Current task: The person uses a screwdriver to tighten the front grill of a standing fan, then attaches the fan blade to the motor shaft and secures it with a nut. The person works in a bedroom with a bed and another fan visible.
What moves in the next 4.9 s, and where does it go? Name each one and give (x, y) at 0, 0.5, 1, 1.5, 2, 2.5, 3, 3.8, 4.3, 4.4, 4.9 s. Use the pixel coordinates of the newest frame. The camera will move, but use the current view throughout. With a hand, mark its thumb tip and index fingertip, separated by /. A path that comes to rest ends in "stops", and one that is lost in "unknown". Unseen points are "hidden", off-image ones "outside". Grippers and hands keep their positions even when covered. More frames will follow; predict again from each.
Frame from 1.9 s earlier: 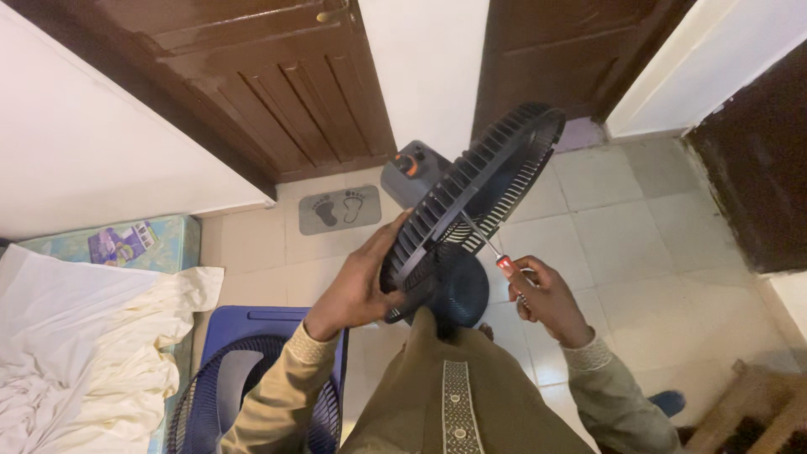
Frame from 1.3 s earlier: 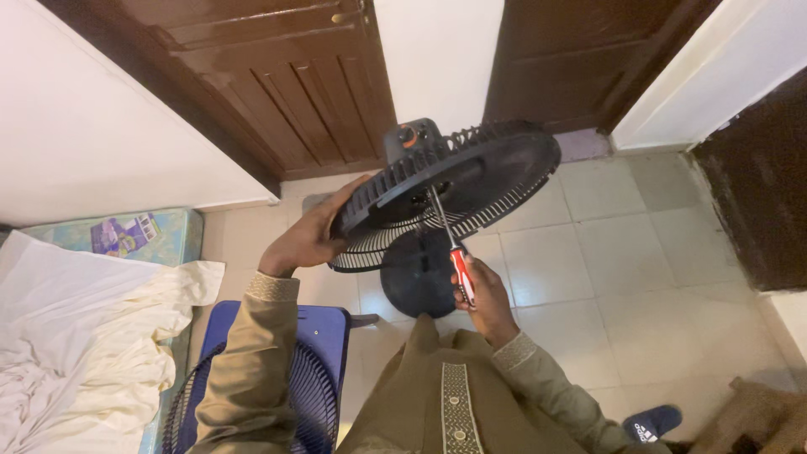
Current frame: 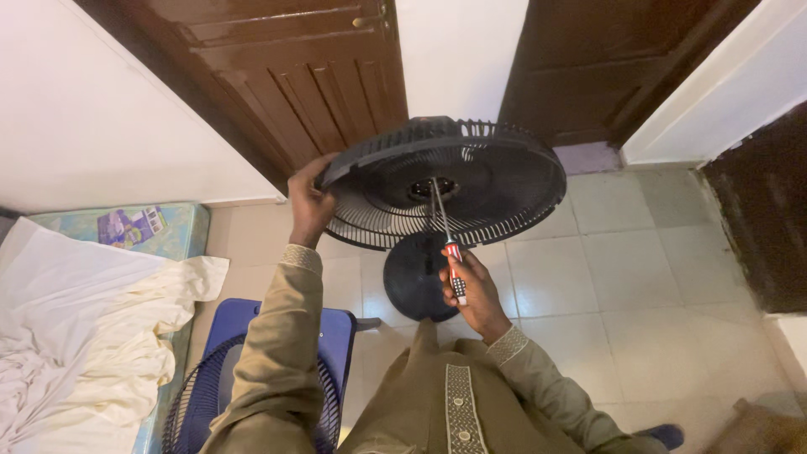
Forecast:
red-and-white handled screwdriver: (450, 245) (447, 242) (443, 238) (441, 242) (449, 236) (447, 233) (452, 238) (457, 246) (484, 256) (493, 257) (563, 275)
black standing fan: (435, 188) (439, 187) (437, 186) (433, 190) (433, 190) (433, 190) (433, 190) (434, 194) (452, 210) (457, 213) (506, 232)
left hand: (331, 186)/(338, 157) (353, 182)/(348, 162) (355, 178)/(343, 168) (359, 214)/(313, 204) (437, 220)/(454, 217) (448, 216)/(442, 219) (361, 213)/(374, 225) (404, 144)/(419, 139) (418, 206)/(438, 162) (426, 213)/(441, 166) (483, 234)/(465, 183)
right hand: (455, 259)/(444, 255) (452, 257)/(443, 254) (456, 250)/(436, 255) (453, 248)/(434, 258) (463, 245)/(446, 259) (449, 261)/(449, 258) (452, 259)/(454, 251) (465, 262)/(463, 248) (494, 262)/(484, 269) (503, 262)/(495, 265) (565, 277)/(562, 273)

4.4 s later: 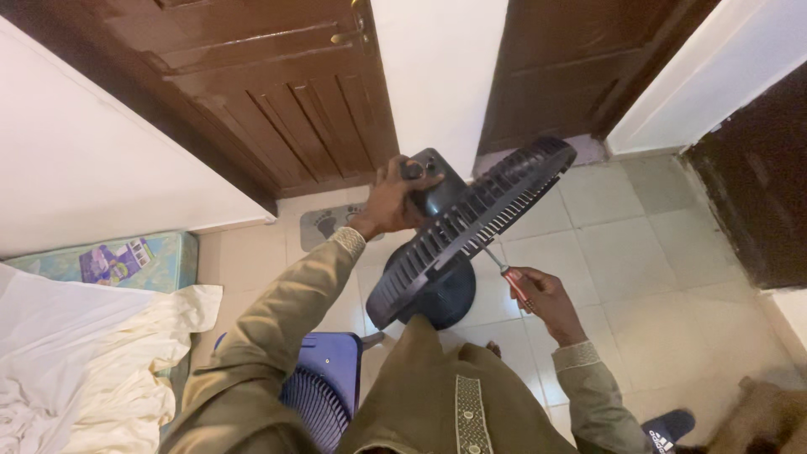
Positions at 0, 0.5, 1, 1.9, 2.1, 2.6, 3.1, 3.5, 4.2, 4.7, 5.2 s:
red-and-white handled screwdriver: (502, 269) (574, 281) (590, 265) (597, 236) (595, 238) (580, 244) (536, 273) (506, 287) (462, 286) (484, 281) (466, 267)
black standing fan: (460, 227) (513, 243) (523, 241) (533, 224) (533, 225) (499, 231) (478, 227) (462, 226) (448, 222) (458, 224) (446, 209)
left hand: (429, 232)/(440, 183) (490, 249)/(467, 198) (501, 248)/(472, 198) (517, 236)/(487, 186) (515, 238)/(489, 187) (481, 244)/(466, 193) (443, 231)/(453, 184) (420, 218)/(444, 185) (405, 208)/(421, 173) (401, 310)/(364, 261) (332, 245)/(331, 210)
right hand: (512, 274)/(504, 277) (577, 283)/(572, 278) (588, 265)/(588, 255) (597, 240)/(595, 231) (597, 242)/(594, 233) (589, 252)/(587, 244) (542, 293)/(546, 280) (527, 293)/(505, 298) (476, 293)/(445, 297) (490, 291)/(483, 297) (469, 280)/(466, 279)

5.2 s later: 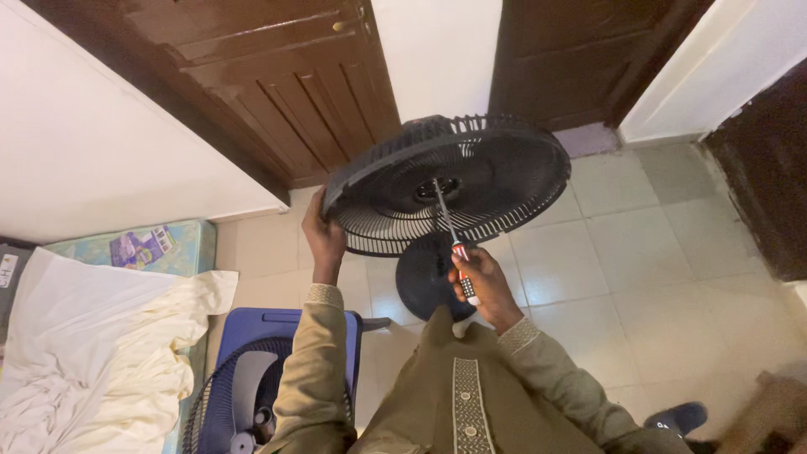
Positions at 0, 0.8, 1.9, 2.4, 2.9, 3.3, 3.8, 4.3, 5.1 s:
red-and-white handled screwdriver: (456, 245) (468, 267) (480, 280) (540, 234) (555, 200) (554, 209) (555, 196) (560, 188) (470, 263)
black standing fan: (439, 189) (430, 196) (436, 199) (427, 201) (424, 199) (425, 201) (424, 198) stops
left hand: (329, 221)/(327, 187) (332, 229)/(311, 245) (366, 278)/(364, 272) (340, 262)/(340, 257) (331, 255)/(334, 251) (325, 249)/(329, 248) (315, 234)/(314, 229) (325, 235)/(318, 229) (322, 233)/(311, 221)
right hand: (458, 256)/(457, 257) (474, 278)/(469, 280) (481, 303)/(486, 295) (528, 251)/(543, 243) (542, 214)/(583, 177) (542, 223)/(585, 187) (539, 211)/(562, 180) (541, 206)/(564, 178) (467, 285)/(473, 280)

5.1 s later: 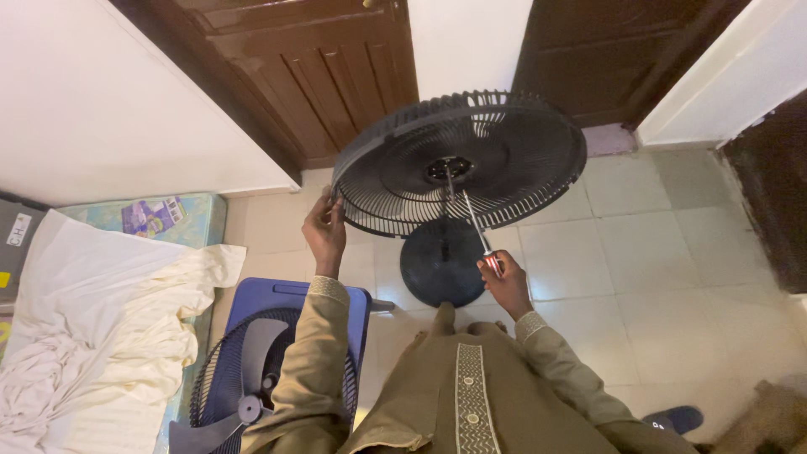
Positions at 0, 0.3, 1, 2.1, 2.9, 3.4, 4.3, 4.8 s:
red-and-white handled screwdriver: (483, 242) (477, 239) (473, 236) (474, 227) (475, 230) (468, 235) (475, 228) (470, 229)
left hand: (339, 200)/(329, 187) (349, 200)/(339, 186) (361, 204)/(349, 185) (363, 228)/(352, 209) (358, 232)/(348, 214) (361, 225)/(350, 207) (360, 211)/(349, 192) (349, 211)/(342, 194)
right hand: (479, 263)/(485, 259) (472, 259)/(477, 256) (465, 250)/(470, 246) (472, 247)/(480, 242) (477, 254)/(481, 244) (468, 250)/(468, 247) (478, 247)/(476, 248) (471, 246)/(477, 252)

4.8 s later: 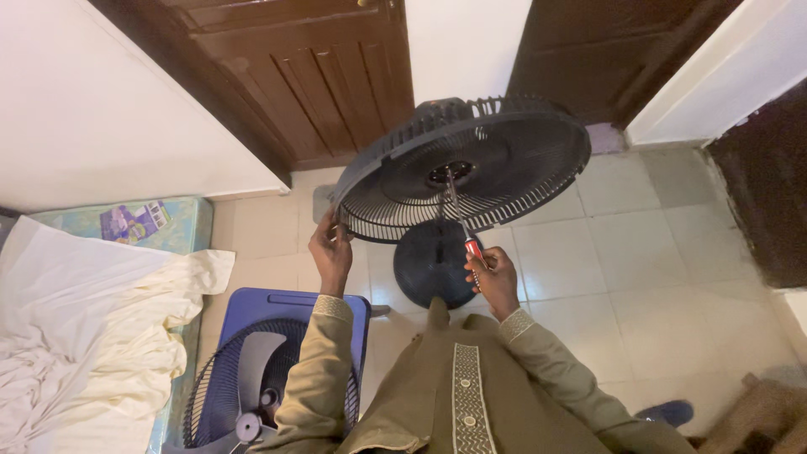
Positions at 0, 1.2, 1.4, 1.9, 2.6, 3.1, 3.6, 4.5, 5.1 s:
red-and-white handled screwdriver: (467, 236) (453, 234) (453, 237) (459, 233) (456, 228) stops
left hand: (343, 221)/(336, 203) (335, 211)/(324, 197) (348, 225)/(318, 223) (441, 237)/(452, 233) (453, 227)/(457, 226) (453, 227)/(452, 227) (455, 228)/(457, 227) (457, 226)/(459, 231) (454, 221)/(458, 225)
right hand: (469, 254)/(474, 259) (464, 248)/(455, 256) (467, 247)/(448, 258) (474, 243)/(461, 256) (472, 249)/(461, 255) (457, 264)/(462, 258) (462, 256)/(470, 256) (461, 262)/(467, 259) (453, 262)/(462, 256)

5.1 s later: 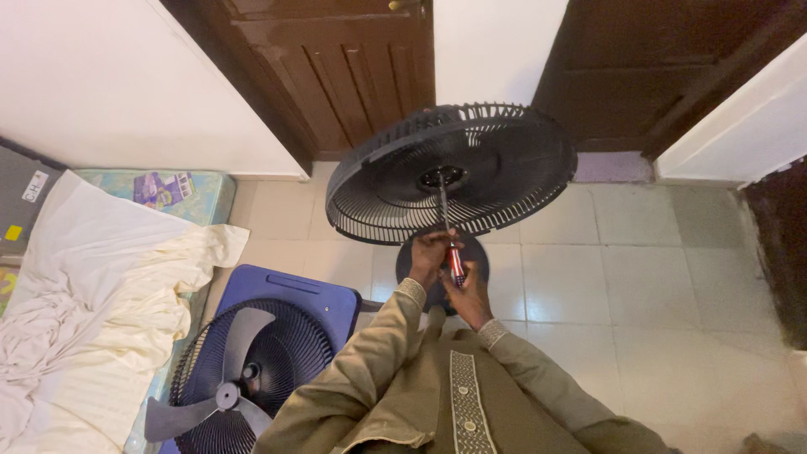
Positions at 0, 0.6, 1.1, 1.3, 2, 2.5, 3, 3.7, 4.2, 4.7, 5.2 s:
right hand: (446, 270)/(456, 265) (449, 262)/(446, 268) (467, 253)/(454, 261) (452, 263)/(454, 268) (460, 257)/(461, 263) (468, 253)/(453, 261) (461, 257)/(453, 262) (461, 254)/(454, 258) (454, 256)/(467, 256) (463, 247)/(461, 252) (465, 254)/(463, 259)

